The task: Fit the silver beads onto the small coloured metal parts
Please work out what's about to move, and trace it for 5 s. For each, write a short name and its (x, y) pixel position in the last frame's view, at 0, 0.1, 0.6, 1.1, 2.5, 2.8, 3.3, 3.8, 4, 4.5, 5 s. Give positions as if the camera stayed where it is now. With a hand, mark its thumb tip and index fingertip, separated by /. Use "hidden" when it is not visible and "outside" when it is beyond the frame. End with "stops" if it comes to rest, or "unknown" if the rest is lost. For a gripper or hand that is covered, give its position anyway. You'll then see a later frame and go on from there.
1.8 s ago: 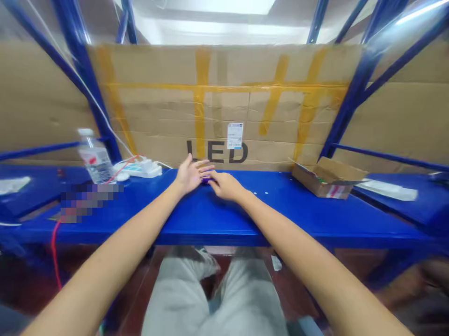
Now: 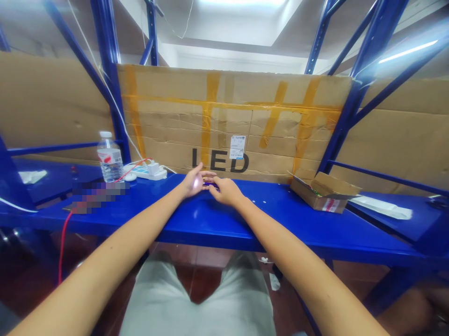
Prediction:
left hand: (202, 162)/(215, 173) (202, 162)/(215, 173) (200, 161)/(215, 173) (200, 162)/(215, 173) (197, 160)/(215, 172) (197, 160)/(214, 172) (197, 159)/(214, 172) (214, 184)/(213, 183) (212, 185)/(211, 183) (207, 191)/(206, 190) (186, 184)/(178, 180)
right hand: (210, 186)/(208, 180) (210, 186)/(208, 180) (211, 185)/(210, 182) (211, 185)/(208, 181) (211, 185)/(207, 180) (211, 186)/(208, 181) (211, 186)/(207, 180) (215, 186)/(215, 183) (217, 187)/(217, 181) (221, 190)/(219, 191) (236, 180)/(232, 180)

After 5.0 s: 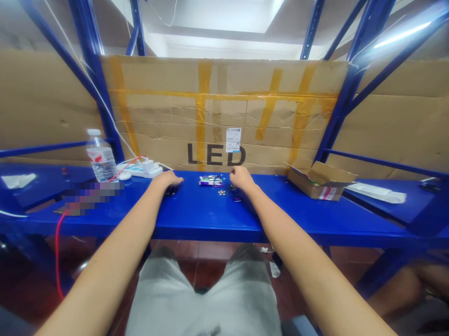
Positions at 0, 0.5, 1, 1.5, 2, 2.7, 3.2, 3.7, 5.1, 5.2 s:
blue metal laser pointer barrel: hidden hidden (223, 175) (226, 171) (228, 172) (223, 175) (216, 183) (217, 183) (217, 177) (217, 177)
left hand: (183, 181)/(175, 177) (196, 188)/(194, 185) (214, 180)/(216, 178) (216, 181)/(220, 181) (215, 192)/(223, 193) (216, 194)/(216, 194) (210, 192)/(212, 194) (210, 194)/(213, 195) (217, 178)/(219, 177) (217, 178)/(219, 177)
right hand: (234, 174)/(230, 175) (230, 177)/(227, 178) (225, 177)/(221, 179) (225, 176)/(227, 180) (228, 177)/(230, 180) (223, 180)/(221, 178) (217, 188)/(218, 185) (217, 187)/(219, 184) (221, 182)/(216, 180) (220, 182)/(217, 179)

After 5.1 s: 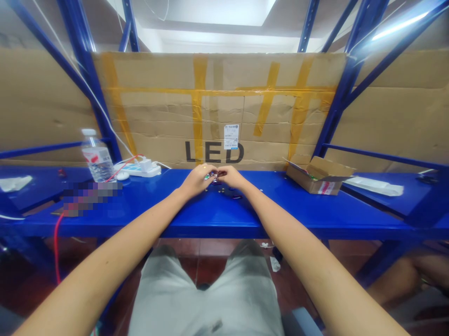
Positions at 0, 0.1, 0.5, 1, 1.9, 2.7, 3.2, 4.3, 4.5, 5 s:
right hand: (219, 180)/(215, 178) (219, 179)/(215, 177) (217, 179)/(215, 176) (217, 178)/(214, 175) (219, 171)/(214, 172) (218, 173)/(217, 172) (219, 173)/(217, 172) (223, 181)/(219, 174) (220, 178)/(218, 171) (218, 168)/(220, 169)

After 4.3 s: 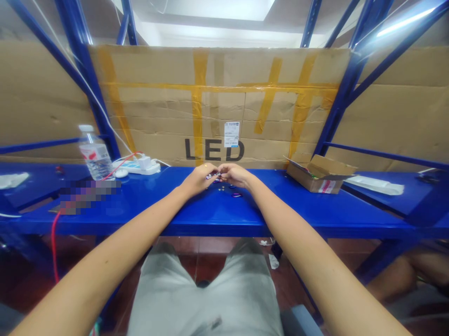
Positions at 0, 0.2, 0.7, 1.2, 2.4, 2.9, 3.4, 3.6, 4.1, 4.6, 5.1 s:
right hand: (223, 179)/(219, 171) (220, 176)/(218, 169) (218, 166)/(220, 167) (217, 156)/(223, 169) (214, 160)/(220, 169) (219, 157)/(224, 166) (222, 164)/(222, 167) (222, 166)/(221, 166) (221, 168)/(221, 166) (219, 170)/(218, 168) (216, 175)/(211, 174)

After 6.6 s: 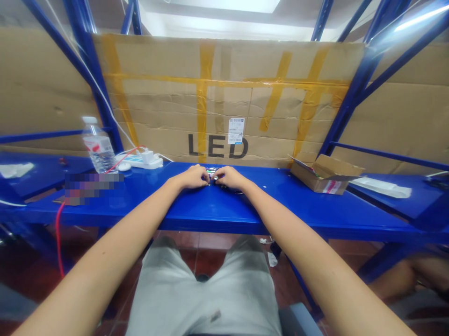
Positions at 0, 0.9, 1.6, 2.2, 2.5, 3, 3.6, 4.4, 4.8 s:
blue metal laser pointer barrel: (214, 177) (216, 174) (217, 174) (219, 172) (218, 174) (216, 172) (215, 173) (211, 167) (210, 166)
left hand: (206, 184)/(209, 185) (207, 177)/(210, 177) (215, 173)/(217, 172) (208, 186)/(210, 185) (208, 183)/(208, 185) (214, 171)/(216, 172) (215, 174)/(215, 175) (213, 166)/(211, 166) (211, 162)/(211, 162)
right hand: (217, 182)/(212, 183) (217, 180)/(217, 179) (218, 180)/(215, 179) (220, 177)/(216, 176) (220, 179)/(217, 178) (220, 180)/(215, 178) (218, 180)/(215, 179) (227, 171)/(222, 169) (234, 180)/(237, 180)

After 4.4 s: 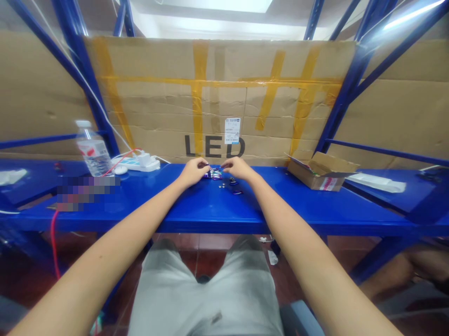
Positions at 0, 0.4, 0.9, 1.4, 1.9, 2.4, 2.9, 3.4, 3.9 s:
blue metal laser pointer barrel: (208, 168) (208, 167) (210, 166) (212, 169) (214, 170) stops
small metal end cap: hidden (232, 179) (224, 160) (217, 167) (218, 169) stops
left hand: (210, 167)/(209, 167) (208, 162)/(208, 163) (213, 169)/(214, 170) (214, 172)/(216, 173) (213, 170)/(210, 177) (216, 174)/(215, 176) (218, 172)/(217, 176) (216, 172)/(218, 176) (217, 170)/(220, 171)
right hand: (224, 172)/(220, 170) (232, 180)/(235, 180) (224, 159)/(224, 162) (219, 168)/(217, 169) (220, 169)/(218, 174) (221, 173)/(223, 178) (222, 173)/(224, 176) (222, 173)/(225, 175) (220, 167)/(225, 173)

